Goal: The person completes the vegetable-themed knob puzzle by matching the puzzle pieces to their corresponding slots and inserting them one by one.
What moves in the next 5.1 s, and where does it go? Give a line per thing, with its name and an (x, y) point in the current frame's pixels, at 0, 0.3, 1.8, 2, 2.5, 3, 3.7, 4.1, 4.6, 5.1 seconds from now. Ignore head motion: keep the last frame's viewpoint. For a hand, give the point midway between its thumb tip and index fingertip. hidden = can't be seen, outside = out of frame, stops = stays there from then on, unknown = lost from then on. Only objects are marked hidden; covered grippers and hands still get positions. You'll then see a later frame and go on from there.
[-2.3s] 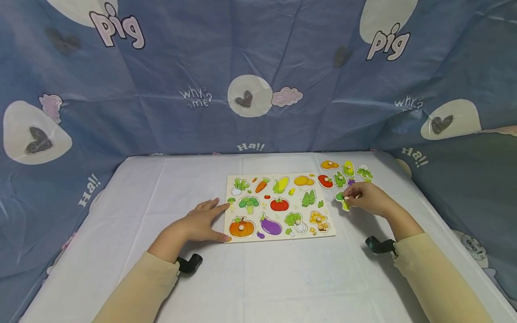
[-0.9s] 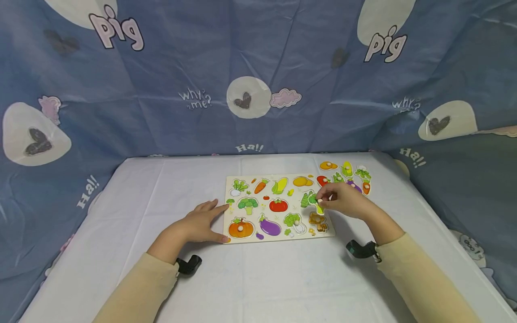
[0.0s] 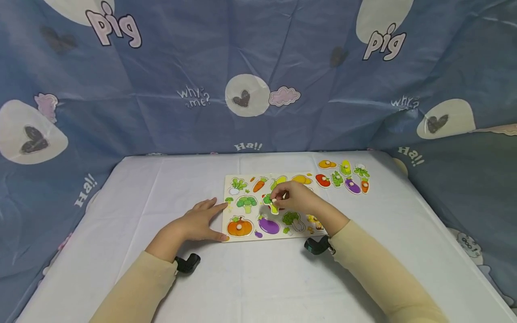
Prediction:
broccoli puzzle piece: (271, 203) (260, 203) (246, 204) stops
right hand: (267, 203) (256, 203) (239, 204) (240, 204) (245, 200) (263, 194) (311, 185) (331, 182) (342, 179) (344, 181)

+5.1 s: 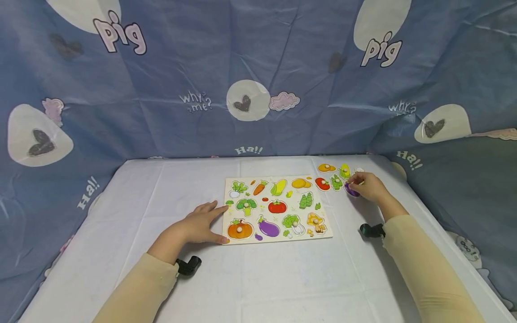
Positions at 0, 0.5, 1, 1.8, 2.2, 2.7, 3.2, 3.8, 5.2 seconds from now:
purple eggplant puzzle piece: (352, 188) (352, 189) (352, 191) (343, 196) (335, 199) (320, 204) (298, 210) (281, 220) (268, 227)
right hand: (343, 184) (342, 188) (343, 190) (334, 195) (327, 198) (312, 202) (290, 209) (273, 219) (259, 228)

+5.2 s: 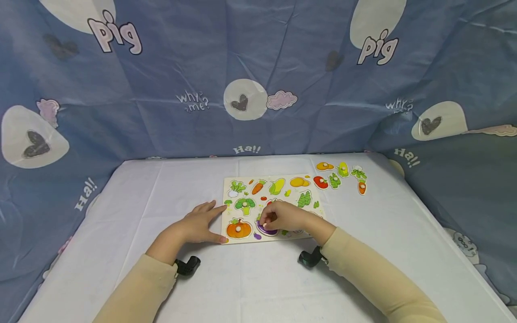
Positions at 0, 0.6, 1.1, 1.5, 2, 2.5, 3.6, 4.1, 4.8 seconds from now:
right hand: (258, 227) (258, 228) (261, 223) (271, 208) (294, 190) (311, 180) (314, 180) stops

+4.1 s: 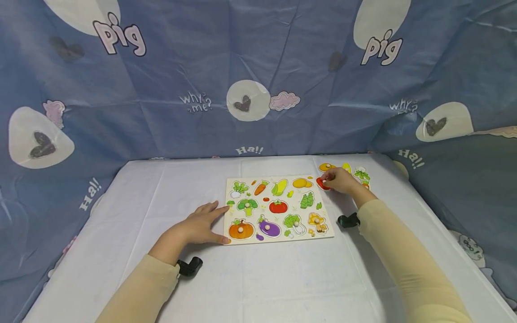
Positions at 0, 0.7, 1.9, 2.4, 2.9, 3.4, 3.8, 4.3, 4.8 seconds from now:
red tomato puzzle piece: (323, 183) (324, 184) (314, 195) (299, 201) (287, 204) (283, 206) (278, 206) stops
right hand: (317, 182) (318, 183) (308, 194) (293, 200) (282, 204) (277, 205) (273, 206) stops

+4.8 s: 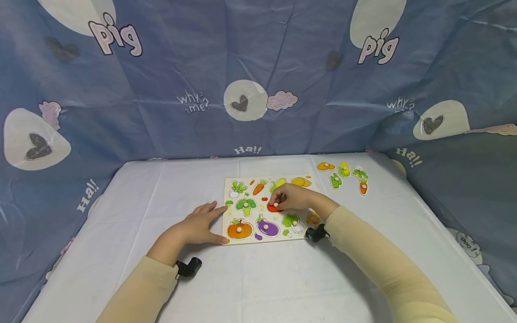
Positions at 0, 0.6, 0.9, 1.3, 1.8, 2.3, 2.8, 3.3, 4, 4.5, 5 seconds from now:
green pepper puzzle piece: (336, 180) (336, 180) (336, 180) (336, 180) (336, 180) (336, 180) (336, 180) (336, 181) (335, 182) (334, 186) (332, 190)
right hand: (268, 207) (277, 202) (284, 200) (299, 194) (319, 187) (330, 181) (331, 177) (329, 179) (329, 181) (329, 183) (327, 187)

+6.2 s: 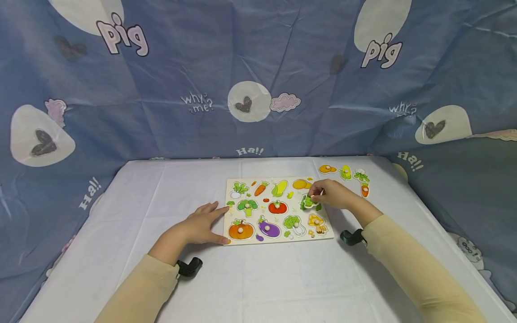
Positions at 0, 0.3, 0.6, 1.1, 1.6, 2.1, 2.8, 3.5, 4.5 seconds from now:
right hand: (305, 199) (302, 200) (301, 201) (300, 202) (300, 201) (300, 202) (311, 199) (332, 191) (354, 187)

